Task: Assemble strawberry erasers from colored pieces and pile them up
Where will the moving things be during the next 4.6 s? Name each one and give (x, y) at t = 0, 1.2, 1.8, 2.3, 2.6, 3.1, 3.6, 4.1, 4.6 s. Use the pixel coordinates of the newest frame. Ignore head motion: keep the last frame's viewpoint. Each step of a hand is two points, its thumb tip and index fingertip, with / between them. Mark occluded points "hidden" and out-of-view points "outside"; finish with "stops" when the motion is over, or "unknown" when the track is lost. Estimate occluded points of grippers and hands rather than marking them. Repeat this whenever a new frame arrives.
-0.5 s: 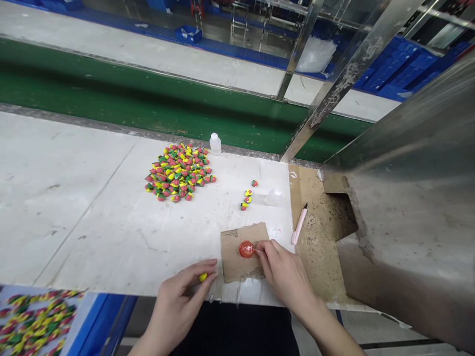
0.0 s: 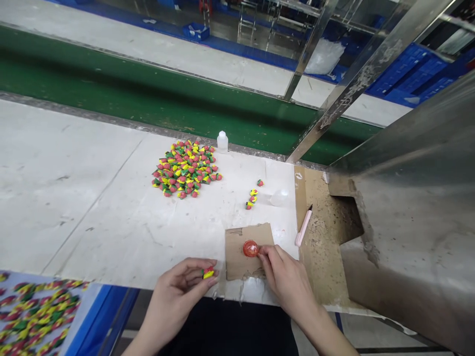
red, yellow and green strawberry eraser: (208, 273) (244, 317) (244, 317) (244, 315) (247, 320) (253, 328) (254, 340) (265, 347) (266, 334)
small yellow eraser piece: (258, 253) (253, 318) (254, 316) (255, 309) (254, 323) (259, 329) hidden hidden hidden
left hand: (213, 274)/(212, 268) (252, 333)/(246, 312) (253, 334)/(245, 307) (252, 332)/(242, 307) (264, 340)/(254, 310) (267, 355)/(259, 315) outside/(248, 304) outside/(267, 326) outside/(279, 326)
right hand: (262, 253)/(260, 258) (267, 313)/(260, 323) (266, 314)/(258, 324) (268, 312)/(259, 318) (267, 324)/(260, 332) (272, 322)/(260, 336) (266, 355)/(258, 335) outside/(272, 340) (280, 340)/outside

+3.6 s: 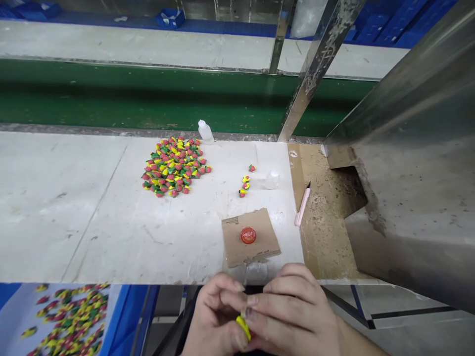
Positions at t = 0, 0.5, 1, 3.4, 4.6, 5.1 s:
red, yellow and green strawberry eraser: (243, 324) (251, 332) (258, 317) (237, 191) stops
red, yellow and green strawberry eraser: hidden hidden hidden (192, 192) (218, 252) (269, 317)
left hand: (244, 341)/(238, 291) outside/(248, 313) (270, 350)/(266, 310) (199, 193)/(195, 189) (225, 249)/(229, 253) (277, 330)/(290, 306)
right hand: (253, 340)/(247, 320) (275, 352)/(265, 322) (265, 324)/(260, 345) unknown

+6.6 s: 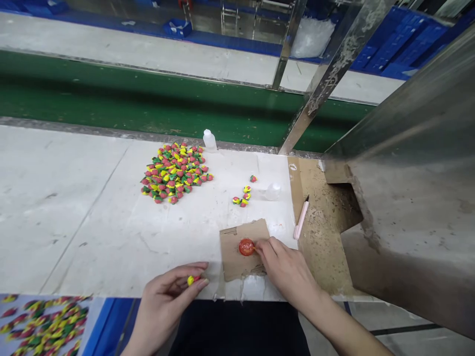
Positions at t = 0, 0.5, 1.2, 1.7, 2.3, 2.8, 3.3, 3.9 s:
red, yellow and green strawberry eraser: (193, 280) (195, 278) (243, 321) (254, 318) (257, 321) (255, 319) (254, 319) (254, 325)
small yellow eraser piece: (254, 245) (254, 248) (254, 318) (259, 319) (263, 314) (262, 317) (262, 316) (266, 321)
left hand: (206, 279)/(201, 276) (202, 279)/(194, 273) (258, 343)/(244, 306) (276, 333)/(264, 311) (275, 340)/(263, 312) (269, 341)/(257, 311) (262, 336)/(251, 307) (254, 347)/(251, 307)
right hand: (261, 249)/(258, 250) (261, 252)/(258, 253) (269, 314)/(261, 324) (279, 314)/(269, 325) (280, 315)/(268, 322) (281, 316)/(269, 324) (280, 314)/(267, 321) (285, 316)/(274, 330)

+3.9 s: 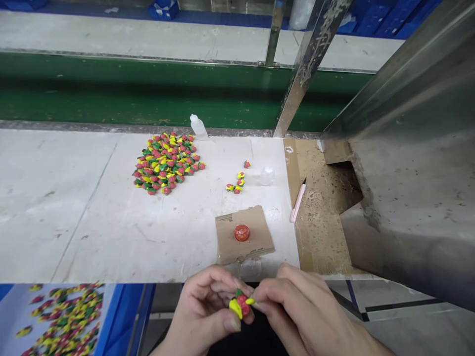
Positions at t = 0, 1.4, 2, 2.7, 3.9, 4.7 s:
red, yellow and green strawberry eraser: (239, 305) (212, 288) (225, 305) (229, 305) (236, 318) (249, 340)
small yellow eraser piece: (250, 301) (250, 244) (232, 300) (237, 297) (241, 316) hidden
left hand: (238, 325)/(236, 288) (216, 295)/(208, 275) (234, 324)/(224, 294) (243, 326)/(227, 298) (253, 339)/(237, 304) outside/(234, 306)
right hand: (267, 296)/(259, 309) (258, 246)/(254, 248) (247, 298)/(238, 307) (253, 296)/(245, 303) (258, 309)/(247, 319) outside/(246, 324)

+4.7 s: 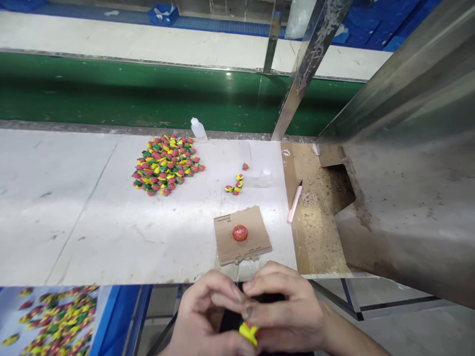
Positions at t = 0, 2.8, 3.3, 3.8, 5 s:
red, yellow and green strawberry eraser: (249, 331) (221, 194) stops
red, yellow and green strawberry eraser: hidden (151, 194) (154, 207) (238, 288) hidden
left hand: outside/(234, 300) (166, 192)/(160, 189) (167, 204)/(162, 204) (256, 298)/(263, 277) (246, 301)/(259, 292)

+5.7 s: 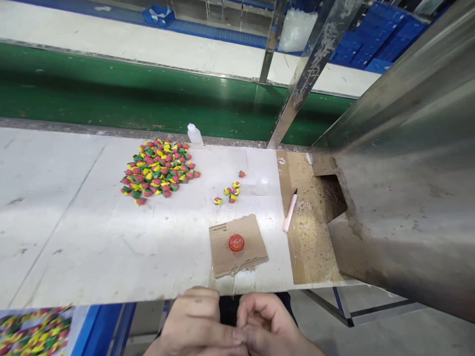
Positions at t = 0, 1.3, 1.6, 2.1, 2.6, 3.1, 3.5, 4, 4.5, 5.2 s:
red, yellow and green strawberry eraser: hidden (193, 289) (194, 291) (205, 326) (212, 328) (217, 332) (225, 344) (232, 335) (238, 329) (238, 330)
small yellow eraser piece: hidden (241, 246) (241, 246) (243, 324) (243, 316) (238, 334) outside (244, 335) (244, 329) (245, 325)
left hand: (239, 349)/(243, 343) (205, 294)/(201, 279) (196, 298)/(199, 285) (207, 354)/(199, 312) (213, 355)/(209, 316) outside/(209, 324) outside/(219, 328) (237, 354)/(229, 318) (253, 347)/(241, 325) (251, 349)/(238, 321)
right hand: (237, 336)/(241, 334) (245, 248)/(245, 248) (245, 247)/(244, 249) (241, 313)/(246, 322) (242, 313)/(241, 319) (251, 330)/(244, 334) (261, 352)/outside (251, 328)/(253, 338) (254, 321)/(251, 330) (256, 320)/(254, 332)

